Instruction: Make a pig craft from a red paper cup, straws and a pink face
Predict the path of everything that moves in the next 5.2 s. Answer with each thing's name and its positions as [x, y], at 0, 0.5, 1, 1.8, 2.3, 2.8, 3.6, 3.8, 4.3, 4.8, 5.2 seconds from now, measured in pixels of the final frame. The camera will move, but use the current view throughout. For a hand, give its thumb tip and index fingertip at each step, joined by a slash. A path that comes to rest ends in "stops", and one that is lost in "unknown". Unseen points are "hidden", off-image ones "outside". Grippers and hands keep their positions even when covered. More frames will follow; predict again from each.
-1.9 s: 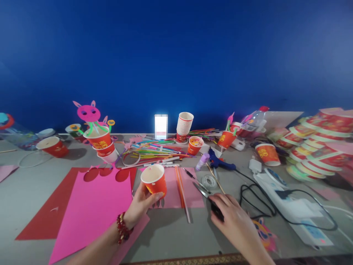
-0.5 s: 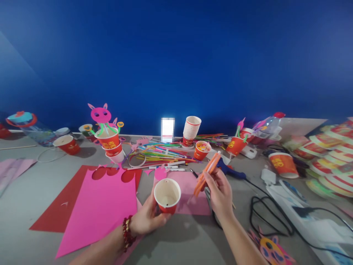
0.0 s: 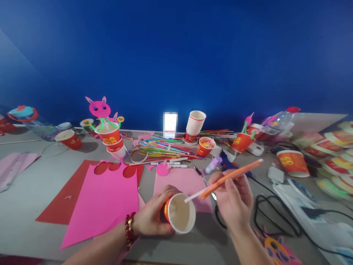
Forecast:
red paper cup: [179, 213] [181, 215] [178, 212] [176, 213] [176, 205] stops
bundle of orange and white straws: [226, 180] [200, 199] [194, 215] [191, 209] [194, 205] [196, 205] [199, 208] [196, 207] [196, 201] [195, 197] [199, 205]
left hand: [180, 238]/[184, 200] [178, 235]/[184, 198] [179, 234]/[182, 195] [181, 242]/[178, 195] [180, 225]/[175, 192] [177, 226]/[179, 193] [177, 226]/[175, 189] [178, 225]/[176, 188] [178, 224]/[176, 187] [179, 223]/[176, 186] [179, 226]/[175, 188]
right hand: [227, 181]/[224, 177] [192, 201]/[189, 200] [188, 212]/[183, 209] [186, 209]/[183, 208] [187, 206]/[183, 206] [186, 202]/[185, 205] [188, 205]/[186, 206] [186, 205]/[180, 202] [186, 201]/[179, 199] [184, 200]/[180, 197] [185, 204]/[178, 202]

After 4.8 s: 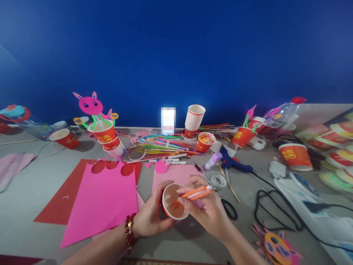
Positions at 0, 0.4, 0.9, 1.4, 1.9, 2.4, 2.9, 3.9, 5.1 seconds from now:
red paper cup: [175, 202] [175, 203] [175, 202] [174, 202] [174, 204] [173, 205] [174, 208] [174, 215] [173, 215]
bundle of orange and white straws: [194, 194] [198, 203] [196, 198] [201, 199] [201, 209] [199, 211] [193, 211] [189, 197] [181, 196]
left hand: [177, 220]/[174, 184] [178, 223]/[173, 186] [180, 225]/[173, 183] [179, 227]/[171, 183] [179, 227]/[172, 185] [179, 227]/[171, 186] [183, 239]/[176, 186] [160, 211]/[173, 188] [161, 216]/[172, 189]
right hand: [182, 198]/[178, 195] [184, 202]/[176, 200] [181, 201]/[180, 202] [184, 198]/[183, 200] [182, 204]/[182, 208] [181, 207]/[182, 210] [178, 209]/[176, 211] [182, 210]/[184, 214] [180, 210]/[179, 212]

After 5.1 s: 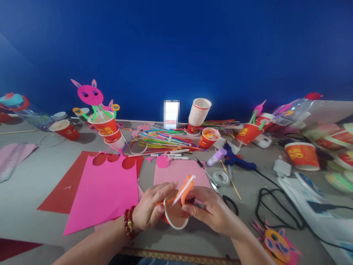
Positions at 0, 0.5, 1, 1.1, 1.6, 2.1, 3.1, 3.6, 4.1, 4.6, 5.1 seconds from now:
red paper cup: [175, 211] [174, 211] [175, 214] [175, 214] [172, 208] [174, 207] [163, 200] [161, 196] [170, 212] [166, 204] [163, 201]
bundle of orange and white straws: [184, 191] [186, 203] [191, 207] [191, 207] [186, 204] [184, 198] [165, 174] [168, 171] [182, 188] [175, 177] [171, 172]
left hand: [163, 211]/[175, 184] [158, 213]/[171, 186] [160, 217]/[173, 188] [160, 216]/[173, 188] [157, 203]/[173, 186] [160, 207]/[179, 184] [158, 191]/[164, 171] [157, 190]/[162, 174] [172, 209]/[179, 188] [164, 193]/[169, 179] [159, 182]/[163, 175]
right hand: [182, 206]/[182, 208] [182, 214]/[184, 215] [179, 208]/[177, 212] [178, 208]/[177, 212] [174, 205]/[177, 212] [175, 203]/[178, 210] [176, 197]/[183, 203] [176, 197]/[180, 208] [184, 188]/[183, 193] [184, 189]/[183, 187] [180, 199]/[175, 188]

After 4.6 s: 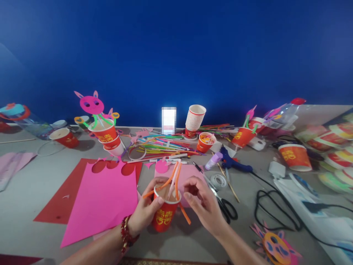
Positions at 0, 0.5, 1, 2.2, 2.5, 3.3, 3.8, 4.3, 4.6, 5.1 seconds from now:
red paper cup: [165, 209] [162, 206] [168, 204] [174, 210] [174, 212] [165, 200] [172, 203] [174, 216] [173, 213] [177, 223]
bundle of orange and white straws: [173, 181] [170, 177] [177, 193] [183, 198] [182, 195] [169, 179] [181, 191] [183, 193] [182, 189] [181, 193]
left hand: [163, 198]/[168, 184] [158, 187]/[162, 180] [168, 230]/[168, 184] [153, 201]/[170, 183] [151, 201]/[170, 182] [165, 206]/[162, 176] [177, 224]/[172, 184] [174, 226]/[178, 194] [176, 223]/[176, 184] [176, 232]/[178, 183]
right hand: [182, 193]/[181, 191] [179, 204]/[173, 193] [176, 217]/[174, 186] [177, 218]/[169, 195] [179, 216]/[169, 191] [183, 205]/[180, 185] [183, 196]/[184, 189] [182, 195]/[181, 199] [180, 196]/[181, 194] [180, 196]/[179, 196]

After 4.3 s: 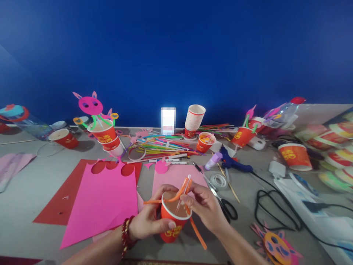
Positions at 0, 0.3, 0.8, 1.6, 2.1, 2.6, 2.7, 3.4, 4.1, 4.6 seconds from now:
red paper cup: [174, 216] [172, 213] [176, 224] [173, 216] [169, 209] [164, 204] [164, 204] [164, 205] [165, 200] [165, 192]
bundle of orange and white straws: [182, 194] [182, 190] [181, 194] [181, 190] [176, 182] [168, 175] [168, 175] [171, 181] [176, 181] [175, 184]
left hand: [174, 227]/[177, 194] [175, 223]/[176, 184] [175, 233]/[178, 183] [173, 223]/[178, 184] [167, 208]/[172, 178] [161, 198]/[166, 174] [161, 199]/[166, 175] [161, 205]/[164, 173] [143, 188]/[155, 166] [166, 200]/[175, 198]
right hand: [181, 195]/[180, 199] [180, 197]/[180, 194] [180, 197]/[178, 197] [180, 195]/[182, 197] [185, 189]/[181, 189] [177, 204]/[175, 192] [178, 203]/[175, 192] [180, 205]/[179, 199] [182, 207]/[181, 203] [181, 206]/[176, 205]

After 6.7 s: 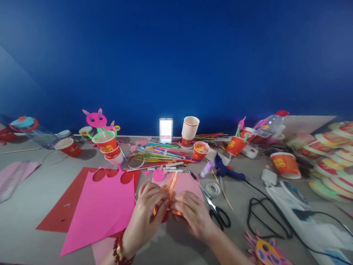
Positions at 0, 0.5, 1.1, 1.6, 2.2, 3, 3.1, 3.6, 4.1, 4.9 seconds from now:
red paper cup: [163, 201] [166, 201] [166, 200] [165, 202] [165, 204] [167, 194] stops
left hand: [166, 202]/[171, 204] [172, 210]/[172, 205] [169, 206]/[175, 204] [169, 208]/[170, 203] [168, 210]/[171, 207] [166, 204]/[171, 204] [166, 204]/[171, 204] [165, 205]/[171, 207] [166, 203]/[171, 205] [166, 201]/[171, 203]

